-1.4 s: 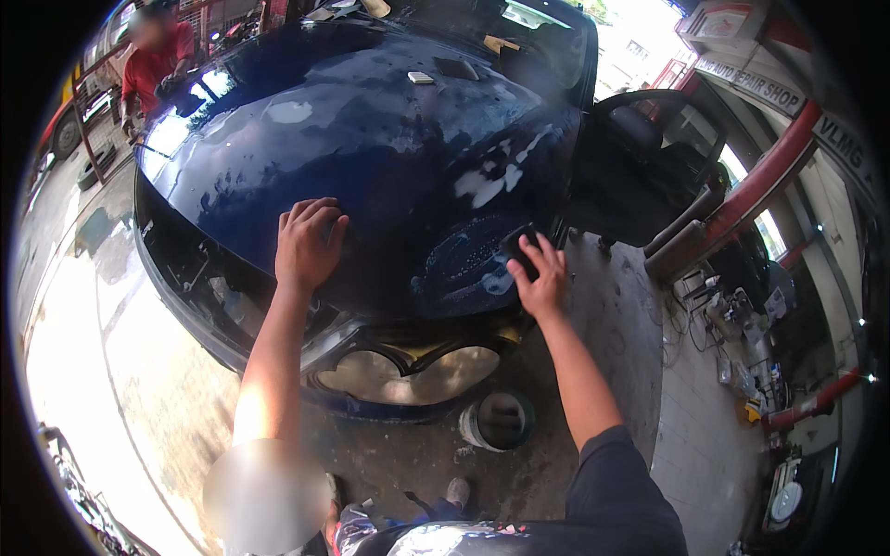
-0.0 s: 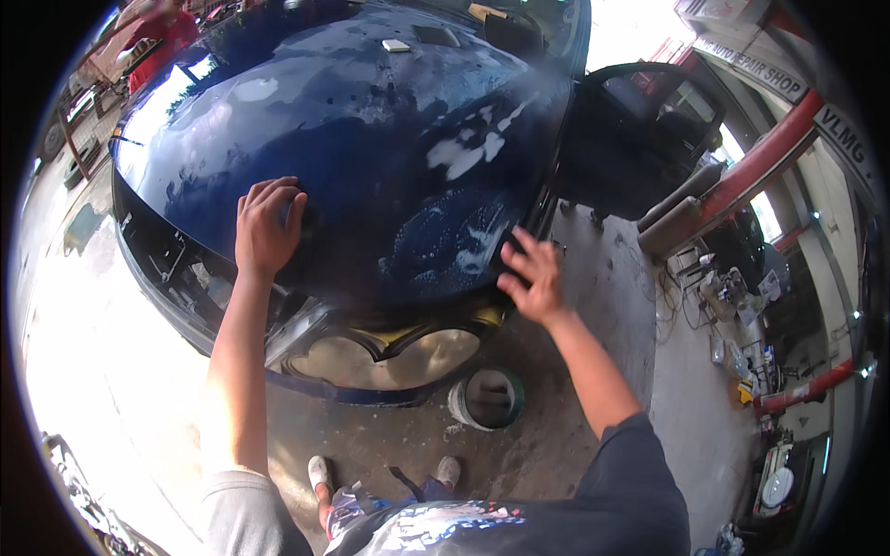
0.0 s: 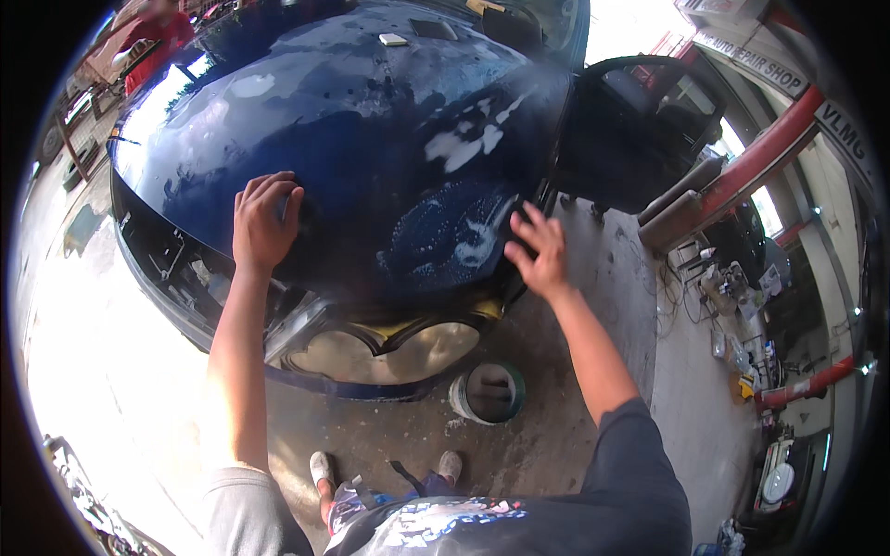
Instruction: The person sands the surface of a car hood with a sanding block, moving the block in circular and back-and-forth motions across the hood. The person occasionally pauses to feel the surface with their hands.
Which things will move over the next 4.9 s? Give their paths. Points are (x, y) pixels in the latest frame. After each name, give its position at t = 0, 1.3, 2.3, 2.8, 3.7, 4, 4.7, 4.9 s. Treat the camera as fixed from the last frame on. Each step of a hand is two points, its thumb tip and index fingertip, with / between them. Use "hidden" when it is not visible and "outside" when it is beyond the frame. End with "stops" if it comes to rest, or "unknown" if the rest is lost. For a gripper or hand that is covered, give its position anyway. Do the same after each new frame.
black sanding block: (521, 225) (516, 225) (519, 201) (505, 255) (512, 197) (415, 252) (503, 186) (410, 272)
right hand: (499, 248)/(507, 221) (504, 259)/(514, 230) (499, 226)/(513, 203) (490, 260)/(501, 233) (488, 222)/(497, 198) (413, 272)/(416, 243) (481, 204)/(500, 184) (400, 282)/(409, 249)

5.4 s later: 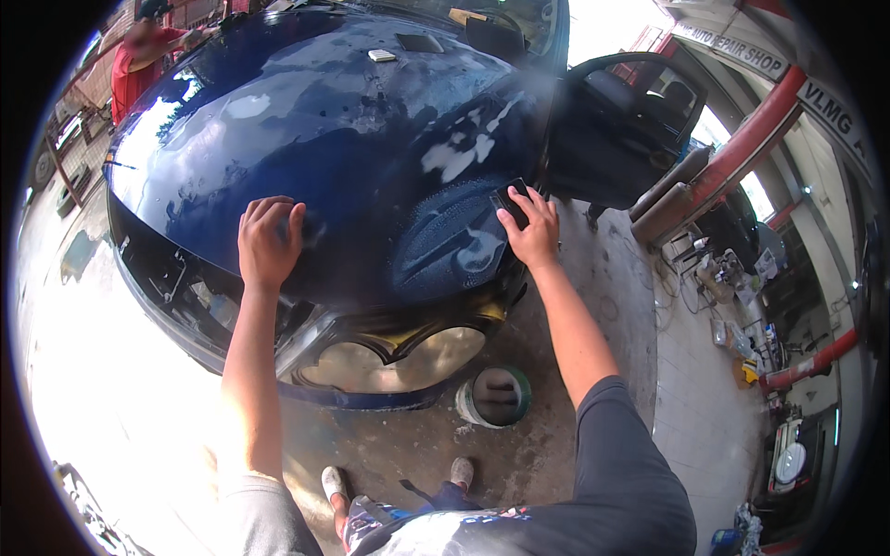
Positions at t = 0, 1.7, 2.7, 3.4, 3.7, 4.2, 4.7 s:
black sanding block: (512, 202) (478, 408) (505, 143) (584, 431) (589, 477) hidden hidden
left hand: (299, 205)/(293, 207) (489, 216)/(495, 179) (497, 218)/(482, 182) (446, 321)/(454, 267) (551, 216)/(531, 175) (482, 275)/(468, 224) (476, 247)/(469, 203)
right hand: (496, 215)/(508, 194) (463, 409)/(459, 401) (513, 175)/(487, 156) (547, 532)/(556, 520) (578, 466)/(587, 454) (555, 424)/(563, 405) (532, 420)/(541, 402)

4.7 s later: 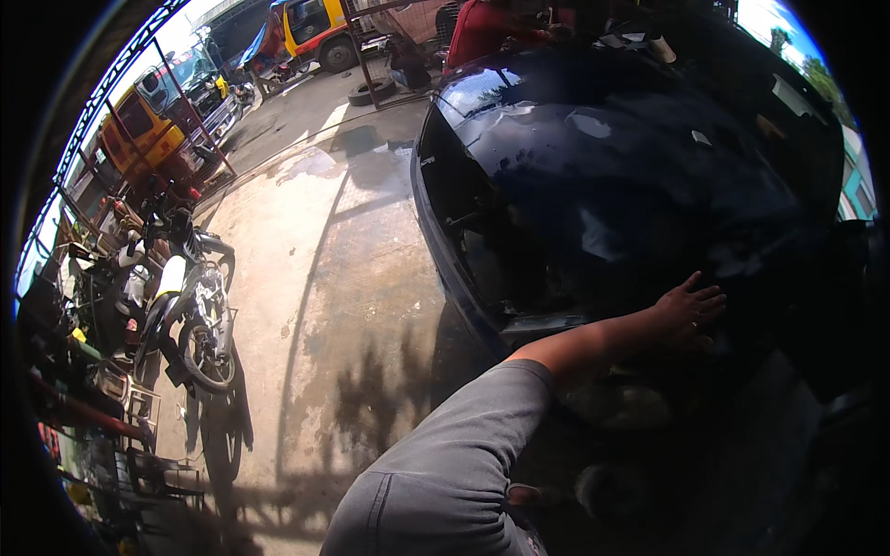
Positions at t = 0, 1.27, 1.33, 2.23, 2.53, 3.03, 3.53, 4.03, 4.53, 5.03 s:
black sanding block: hidden hidden hidden outside outside outside (623, 543) (674, 414) (687, 340) (677, 331)
left hand: (708, 344)/(722, 307) (625, 389)/(652, 345) (631, 386)/(657, 340) (690, 396)/(723, 348) (661, 397)/(701, 359) (751, 344)/(763, 304) (688, 390)/(714, 344) (636, 406)/(673, 359) (672, 365)/(700, 324) (674, 357)/(692, 316)
right hand: (621, 524)/(640, 518) (612, 551)/(631, 548) outside/(627, 555) outside outside outside (635, 532)/(650, 535) (681, 400)/(707, 399) (700, 336)/(711, 330) (720, 364)/(732, 361)

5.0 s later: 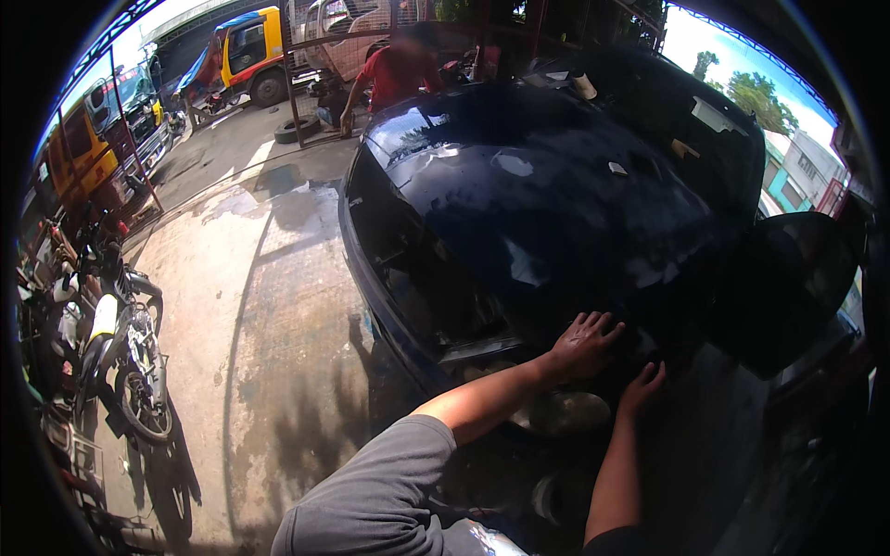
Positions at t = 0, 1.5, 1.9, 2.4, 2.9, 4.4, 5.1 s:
black sanding block: (605, 338) (599, 329) (600, 337) (609, 314) (594, 327) (602, 323) (602, 315)
left hand: (606, 361)/(618, 323) (606, 341)/(626, 319) (603, 347)/(628, 323) (606, 339)/(627, 317) (594, 339)/(616, 313) (605, 340)/(623, 315) (602, 336)/(620, 311)
right hand: (651, 361)/(662, 357) (648, 341)/(672, 338) stops

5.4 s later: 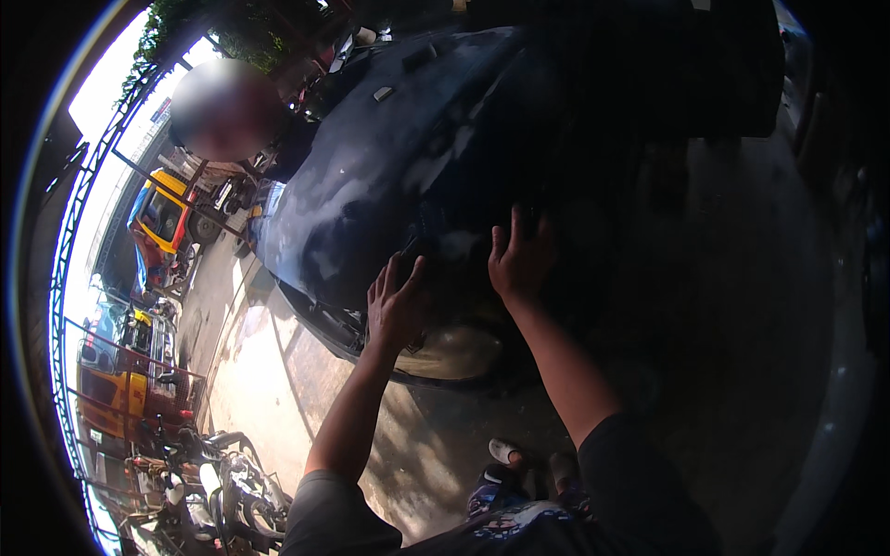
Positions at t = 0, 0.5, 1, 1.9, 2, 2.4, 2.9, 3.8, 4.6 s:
black sanding block: (406, 275) (400, 229) (406, 265) (401, 224) (406, 257) (410, 262) (420, 222) (406, 261) (372, 299)
left hand: (425, 269)/(420, 232) (419, 261)/(410, 227) (420, 256)/(415, 224) (421, 255)/(416, 221) (422, 262)/(418, 229) (424, 262)/(422, 229) (435, 254)/(434, 216) (424, 271)/(417, 237) (412, 299)/(401, 267)
right hand: (498, 228)/(520, 202) (498, 227)/(520, 201) (499, 226)/(519, 200) (499, 227)/(520, 201) (499, 226)/(521, 200) (498, 227)/(519, 202) (499, 229)/(521, 203) (498, 227)/(520, 202) (527, 227)/(537, 208)

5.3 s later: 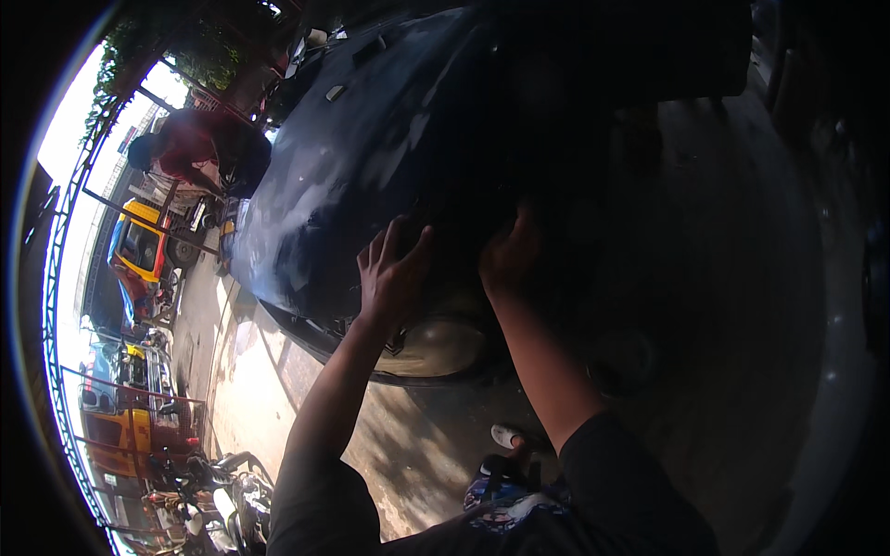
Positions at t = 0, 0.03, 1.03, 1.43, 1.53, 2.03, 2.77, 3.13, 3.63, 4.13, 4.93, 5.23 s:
black sanding block: (409, 243) (407, 257) (432, 264) (426, 277) (418, 276) (627, 237) (525, 161) (439, 221) (414, 260) (446, 180) (420, 255) (455, 166)
left hand: (428, 266)/(433, 231) (426, 269)/(432, 235) (430, 287)/(436, 257) (396, 315)/(393, 283) (378, 313)/(376, 288) (489, 239)/(508, 203) (331, 230)/(300, 217) (336, 233)/(305, 218) (337, 230)/(307, 218) (336, 231)/(307, 219) (297, 243)/(287, 232) (296, 239)/(287, 229)
right hand: (509, 221)/(518, 201) (509, 221)/(517, 201) (458, 266)/(472, 246) (404, 283)/(440, 255) (402, 289)/(423, 254) (632, 211)/(630, 194) (523, 175)/(521, 137) (445, 245)/(432, 220) (427, 256)/(409, 233) (454, 194)/(440, 170) (432, 262)/(413, 239) (440, 186)/(433, 162)

